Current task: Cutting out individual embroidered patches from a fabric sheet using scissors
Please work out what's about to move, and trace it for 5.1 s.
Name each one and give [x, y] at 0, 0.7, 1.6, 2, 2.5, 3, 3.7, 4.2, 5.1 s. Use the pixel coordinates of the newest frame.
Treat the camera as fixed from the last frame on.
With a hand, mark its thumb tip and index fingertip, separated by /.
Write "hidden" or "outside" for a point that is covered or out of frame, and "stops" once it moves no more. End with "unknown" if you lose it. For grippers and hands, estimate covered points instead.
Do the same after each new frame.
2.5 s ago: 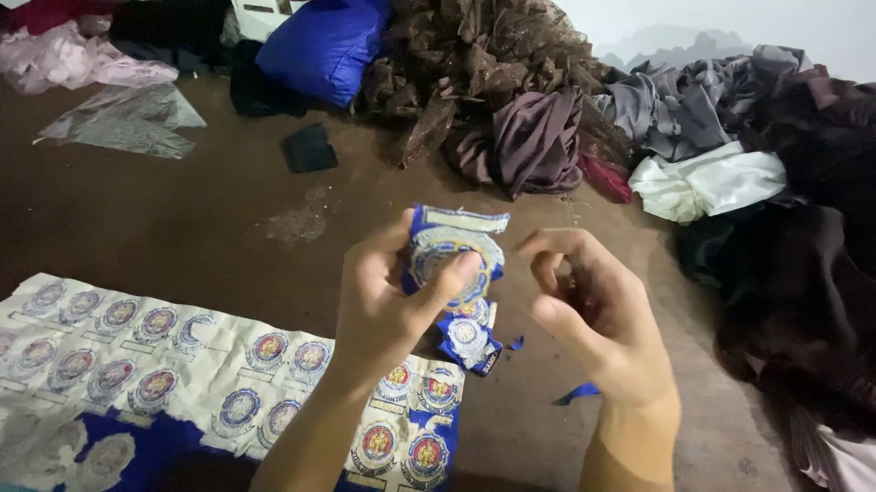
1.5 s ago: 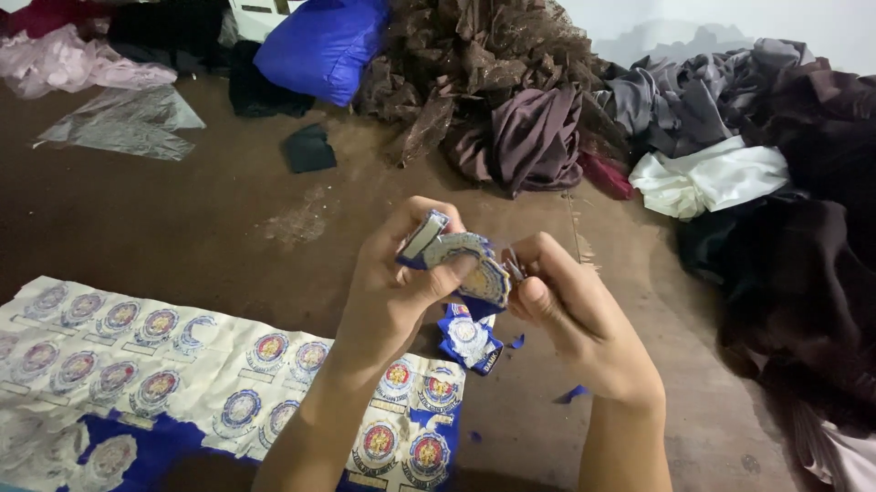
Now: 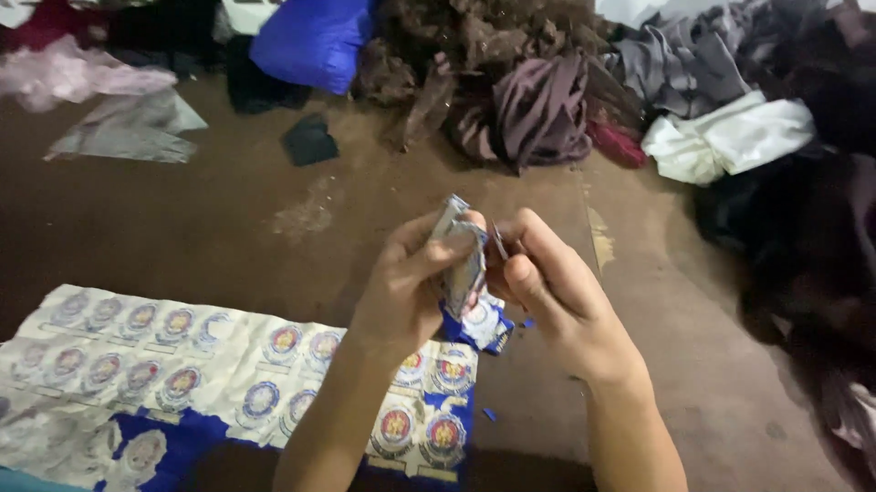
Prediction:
left hand: [472, 234]/[483, 237] [465, 230]/[462, 234] [468, 236]/[468, 235] [466, 245]/[466, 243] [462, 250]/[465, 249] [465, 250]/[465, 252] [465, 238]/[458, 244] [466, 241]/[462, 246] [488, 272]/[459, 219]
right hand: [513, 261]/[493, 277] [513, 257]/[498, 286] [517, 257]/[494, 281] [512, 257]/[496, 282] [510, 256]/[494, 288] [507, 257]/[509, 289] [508, 259]/[515, 284] [503, 256]/[510, 283] [501, 260]/[504, 262]

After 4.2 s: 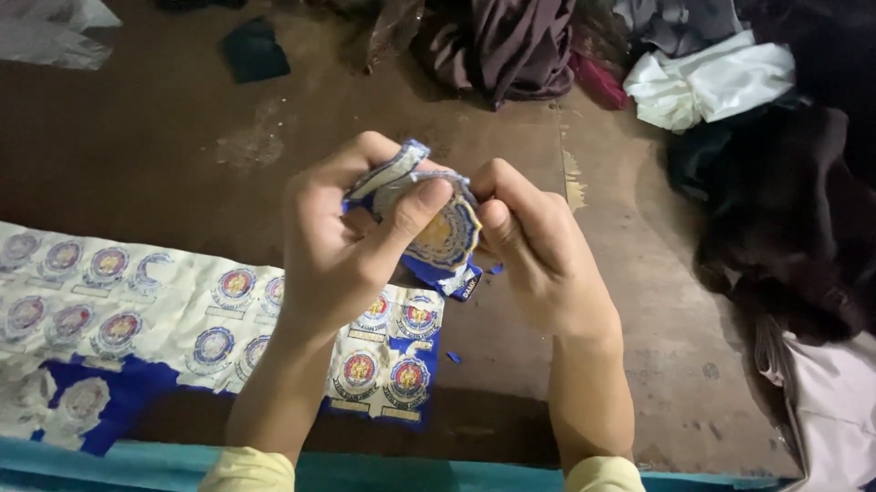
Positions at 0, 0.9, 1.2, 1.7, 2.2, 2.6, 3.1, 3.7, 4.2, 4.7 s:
left hand: [443, 184]/[438, 189] [466, 221]/[435, 156] [441, 181]/[449, 167] [435, 181]/[436, 176] [443, 175]/[443, 171] [435, 171]/[435, 171] [424, 163]/[423, 148] [427, 168]/[420, 175] [449, 174]/[430, 157] [460, 181]/[435, 156]
right hand: [486, 204]/[491, 234] [482, 207]/[485, 209] [506, 208]/[473, 212] [477, 216]/[477, 252] [477, 215]/[469, 255] [467, 220]/[466, 250] [483, 231]/[468, 258] [482, 224]/[484, 256] [488, 203]/[488, 223] [490, 207]/[498, 229]

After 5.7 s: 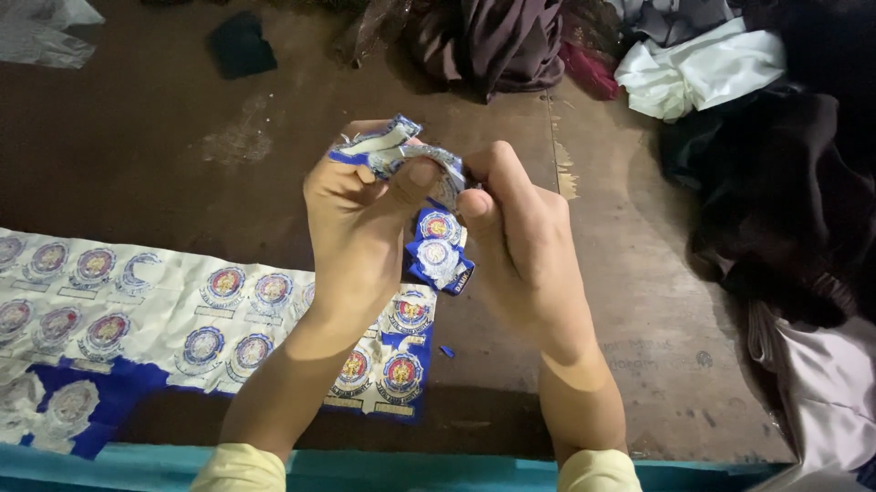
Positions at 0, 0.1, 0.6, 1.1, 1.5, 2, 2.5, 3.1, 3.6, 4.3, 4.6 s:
left hand: [431, 163]/[416, 144] [428, 159]/[415, 148] [427, 163]/[411, 150] [426, 162]/[420, 149] [438, 166]/[419, 146] [414, 161]/[404, 141] [434, 188]/[428, 178] [427, 180]/[421, 171] [419, 175]/[413, 174] [431, 199]/[417, 204] [437, 198]/[426, 201]
right hand: [469, 197]/[473, 212] [470, 191]/[470, 208] [475, 199]/[485, 217] [482, 190]/[481, 218] [484, 193]/[483, 218] [486, 218]/[472, 246] [467, 219]/[474, 254] [467, 238]/[458, 266] [485, 219]/[438, 214] [457, 228]/[461, 266] [456, 235]/[431, 260]

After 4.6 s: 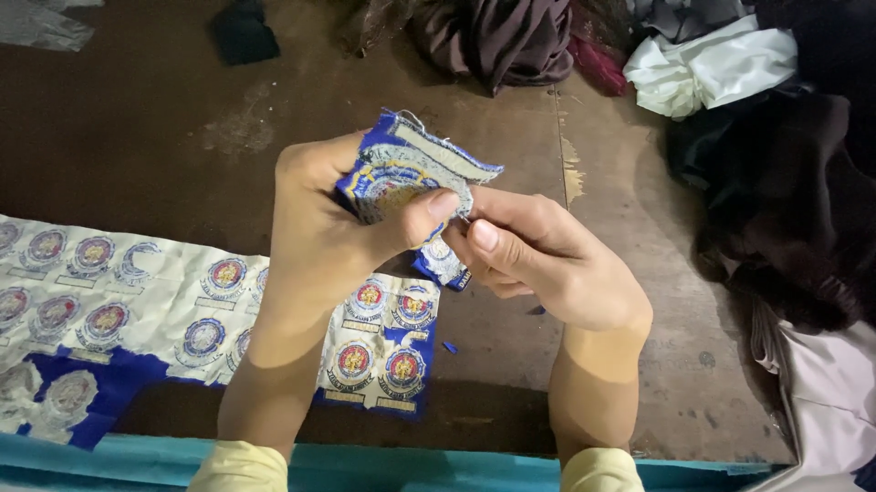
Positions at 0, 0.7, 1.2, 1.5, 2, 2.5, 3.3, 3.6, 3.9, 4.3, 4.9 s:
left hand: [454, 192]/[442, 195] [441, 180]/[431, 169] [449, 177]/[445, 172] [452, 179]/[445, 173] [464, 221]/[428, 127] [476, 198]/[475, 150] [452, 185]/[456, 200] [444, 179]/[444, 199] [439, 174]/[444, 155] [464, 232]/[456, 184] [454, 219]/[463, 144]
right hand: [474, 230]/[445, 256] [487, 246]/[468, 275] [481, 224]/[469, 260] [483, 228]/[479, 264] [493, 195]/[499, 191] [489, 192]/[508, 208] [489, 187]/[514, 187] [514, 180]/[516, 184] [575, 180]/[572, 172] [482, 224]/[486, 219] [503, 212]/[490, 235]

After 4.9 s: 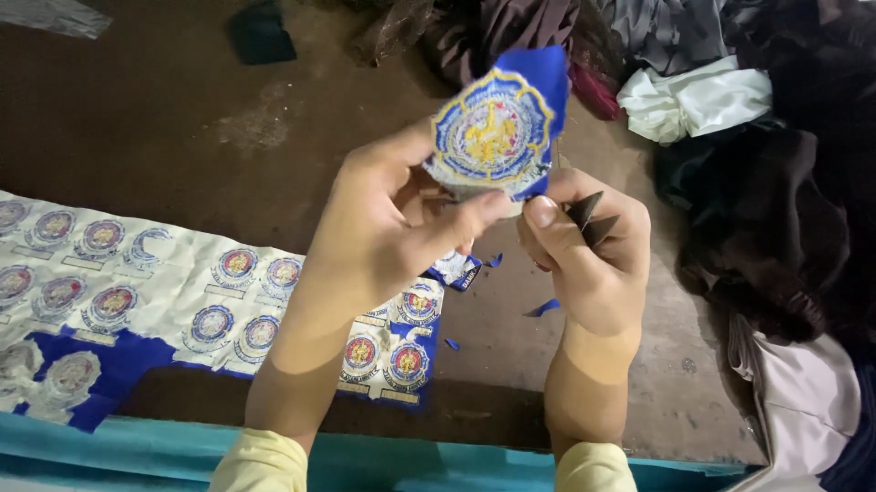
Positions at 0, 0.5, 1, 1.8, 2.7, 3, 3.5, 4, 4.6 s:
left hand: [505, 202]/[509, 142] [480, 177]/[472, 127] [493, 187]/[478, 154] [494, 185]/[466, 171] [500, 199]/[480, 171] stops
right hand: [539, 203]/[523, 224] [532, 214]/[489, 239] [540, 220]/[504, 251] [537, 215]/[504, 251] [542, 217]/[503, 247] [543, 214]/[514, 247] [545, 216]/[504, 243] stops

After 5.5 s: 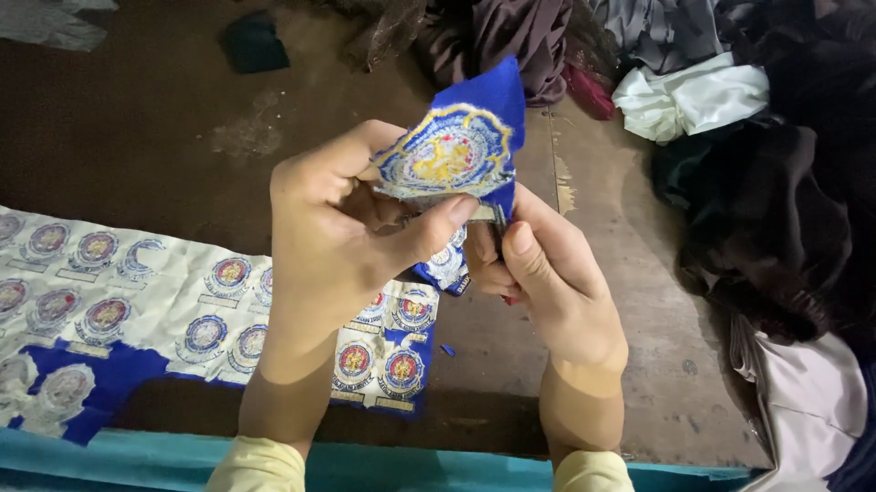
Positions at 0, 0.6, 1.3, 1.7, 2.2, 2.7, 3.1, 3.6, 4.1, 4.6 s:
left hand: [477, 199]/[445, 176] [480, 200]/[448, 179] [465, 169]/[453, 158] [465, 177]/[438, 176] [461, 187]/[440, 185] [468, 200]/[445, 195] stops
right hand: [512, 230]/[487, 256] [513, 224]/[495, 255] [503, 265]/[468, 208] [492, 242]/[454, 270] [490, 249]/[529, 283] [489, 256]/[470, 288] [479, 254]/[475, 291] [479, 246]/[471, 288] [479, 250]/[476, 285] [478, 241]/[469, 259]

